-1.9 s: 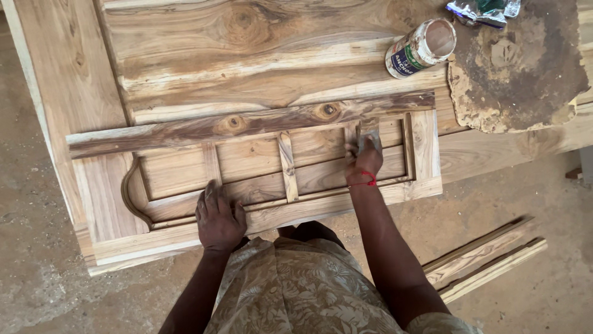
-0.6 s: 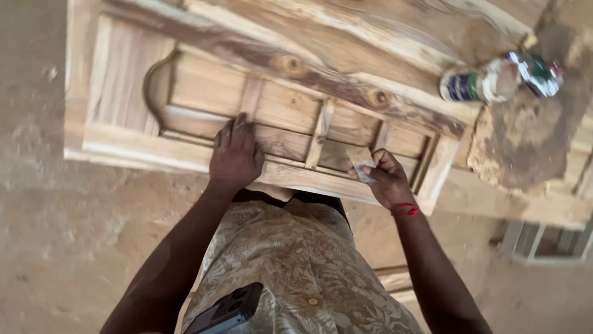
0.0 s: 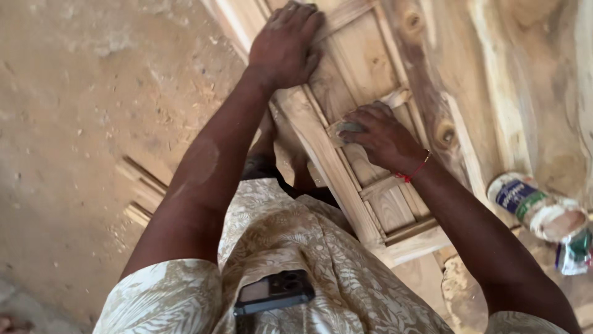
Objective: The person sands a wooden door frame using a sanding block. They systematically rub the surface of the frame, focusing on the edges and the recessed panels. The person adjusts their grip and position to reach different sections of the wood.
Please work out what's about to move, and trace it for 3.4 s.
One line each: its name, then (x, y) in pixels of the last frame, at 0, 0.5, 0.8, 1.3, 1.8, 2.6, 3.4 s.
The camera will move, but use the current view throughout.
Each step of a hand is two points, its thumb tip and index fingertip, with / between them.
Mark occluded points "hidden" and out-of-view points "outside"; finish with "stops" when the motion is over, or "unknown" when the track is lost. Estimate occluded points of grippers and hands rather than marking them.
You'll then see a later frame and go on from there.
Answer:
small flat metal putty scraper: (345, 131) (337, 125) (348, 116) (348, 123) (345, 117) (347, 130) (349, 109)
left hand: (317, 54)/(318, 15) (318, 53)/(322, 11) (320, 48)/(324, 7) (319, 39)/outside (318, 37)/outside (313, 39)/outside (317, 38)/(324, 6)
right hand: (364, 145)/(345, 138) (355, 139)/(340, 132) (351, 135)/(344, 115) (341, 152)/(337, 133) (337, 145)/(333, 127) (348, 158)/(339, 141) (353, 99)/(350, 101)

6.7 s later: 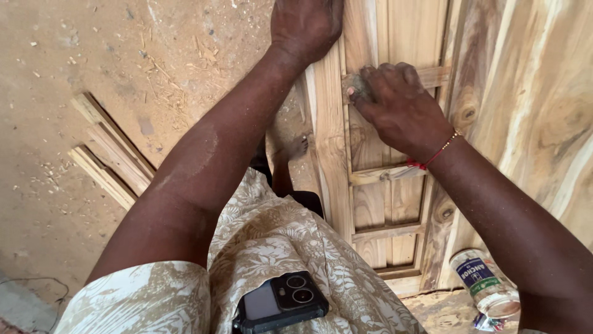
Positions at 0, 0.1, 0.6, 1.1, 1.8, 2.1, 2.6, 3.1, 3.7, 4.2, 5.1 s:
small flat metal putty scraper: (356, 87) (358, 82) (349, 93) (354, 86) (348, 91) (348, 91) (350, 92) (351, 92) (408, 135) (356, 84) (363, 124)
right hand: (374, 106)/(357, 95) (379, 102)/(360, 89) (345, 124)/(348, 95) (353, 108)/(353, 81) (345, 116)/(349, 94) (352, 144)/(354, 131) (364, 138)/(359, 128) (365, 84)/(350, 82) (410, 145)/(408, 127) (379, 102)/(353, 97) (367, 141)/(365, 123)

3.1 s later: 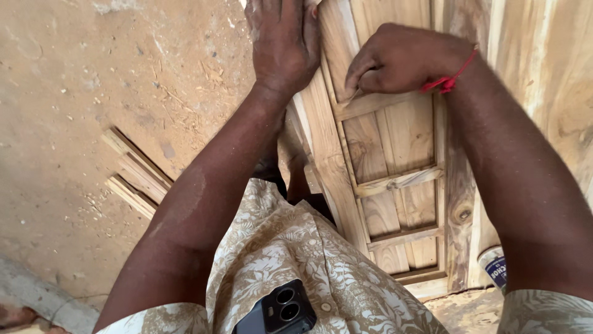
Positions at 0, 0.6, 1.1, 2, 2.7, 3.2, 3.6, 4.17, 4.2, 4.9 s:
small flat metal putty scraper: (353, 96) (423, 132) (357, 86) (369, 126) (409, 123) (379, 115) (458, 124) (386, 112) (383, 111) (424, 144)
left hand: (311, 12)/outside outside outside outside outside outside outside outside outside outside
right hand: (366, 85)/(352, 85) (429, 143)/(419, 123) (387, 100)/(357, 100) (376, 144)/(372, 125) (417, 140)/(408, 118) (389, 129)/(377, 108) (460, 136)/(456, 124) (392, 128)/(386, 104) (391, 129)/(385, 104) (444, 156)/(430, 131)

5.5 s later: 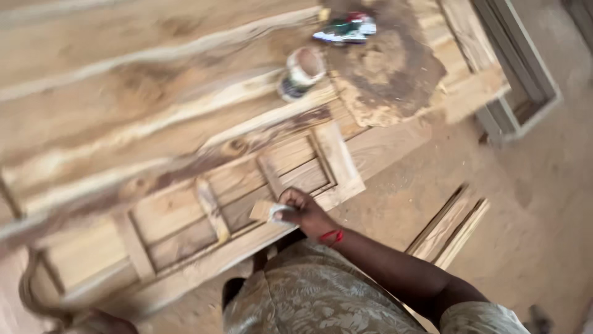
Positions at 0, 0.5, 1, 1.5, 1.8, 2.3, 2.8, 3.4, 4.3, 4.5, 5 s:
small flat metal putty scraper: (270, 212) (275, 199) (305, 196) (298, 198) (296, 205) (271, 193) (243, 201) (150, 260) (152, 260) stops
left hand: (157, 277)/(148, 277) (285, 216)/(281, 210) (313, 206)/(305, 212) (306, 208)/(300, 215) (307, 212)/(304, 215) (286, 205)/(283, 198) (254, 217)/(253, 209) (165, 259)/(169, 259) (163, 261)/(172, 257) (164, 261)/(175, 257) (163, 267)/(176, 259)
right hand: (277, 215)/(282, 209) (300, 208)/(307, 198) (358, 193)/(357, 180) (357, 202)/(355, 196) (348, 205)/(349, 203) (302, 193)/(288, 170) (264, 211)/(246, 194) (230, 226)/(214, 218) (236, 222)/(225, 219) (233, 222)/(219, 222) (213, 231)/(203, 234)

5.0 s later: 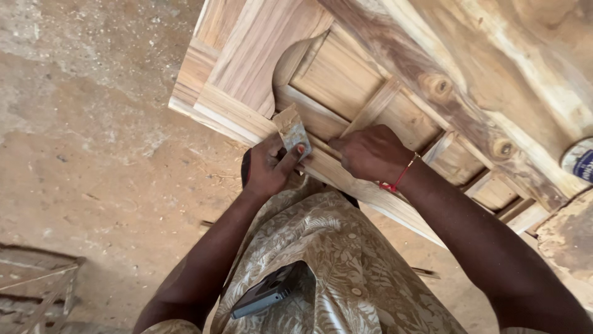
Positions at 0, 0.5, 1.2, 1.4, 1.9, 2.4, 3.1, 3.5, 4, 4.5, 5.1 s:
small flat metal putty scraper: (293, 132) (291, 134) (296, 135) (324, 134) (343, 140) (300, 137) (293, 137) (290, 136) (293, 133) (291, 132) (286, 138)
left hand: (301, 146)/(304, 144) (300, 147)/(303, 147) (299, 148)/(302, 149) (324, 149)/(326, 150) (341, 160)/(344, 158) (303, 150)/(303, 153) (295, 151)/(296, 151) (293, 149)/(294, 149) (294, 149)/(295, 150) (294, 147)/(295, 149) (288, 152)/(288, 151)
right hand: (349, 155)/(333, 145) (379, 141)/(389, 107) (360, 144)/(371, 115) (356, 161)/(365, 129) (351, 170)/(363, 132) (364, 135)/(364, 95) (355, 126)/(361, 91) (351, 123)/(355, 88) (346, 124)/(364, 83) (390, 161)/(402, 135) (401, 155)/(410, 129)

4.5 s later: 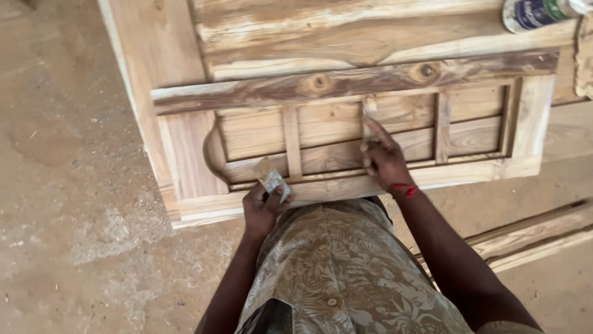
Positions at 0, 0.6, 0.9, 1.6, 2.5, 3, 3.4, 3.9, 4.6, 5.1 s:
small flat metal putty scraper: (271, 179) (268, 186) (266, 190) (261, 190) (253, 196) (344, 180) (378, 171) (364, 155) (355, 119) (355, 116)
left hand: (279, 188)/(283, 189) (276, 195)/(278, 193) (274, 198)/(276, 197) (267, 197)/(269, 195) (260, 202)/(262, 200) (345, 186)/(343, 186) (380, 188)/(381, 185) (367, 168)/(368, 163) (356, 132)/(358, 116) (355, 128)/(358, 111)
right hand: (365, 149)/(365, 120) (376, 136)/(374, 109) (381, 136)/(380, 109) (398, 140)/(397, 112) (393, 125)/(409, 112) (384, 189)/(386, 165) (392, 197)/(405, 163) (407, 182)/(407, 154) (384, 145)/(395, 135) (380, 155)/(398, 134)

